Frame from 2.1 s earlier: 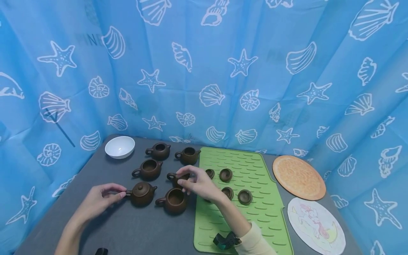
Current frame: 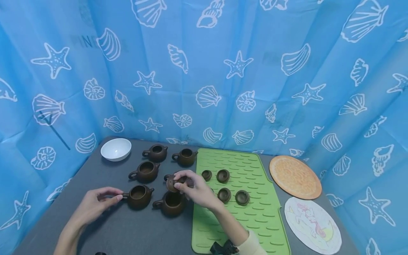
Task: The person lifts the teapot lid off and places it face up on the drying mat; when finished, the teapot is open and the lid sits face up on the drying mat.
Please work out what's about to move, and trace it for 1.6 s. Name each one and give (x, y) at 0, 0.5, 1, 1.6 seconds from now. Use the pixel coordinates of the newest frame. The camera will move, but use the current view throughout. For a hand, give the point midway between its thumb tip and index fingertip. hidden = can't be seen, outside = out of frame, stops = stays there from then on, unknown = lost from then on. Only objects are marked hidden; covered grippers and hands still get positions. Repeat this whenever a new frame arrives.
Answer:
brown clay teapot lid: (173, 184) (207, 171) (228, 168) (241, 175)
right hand: (178, 183) (212, 166) (231, 164) (245, 172)

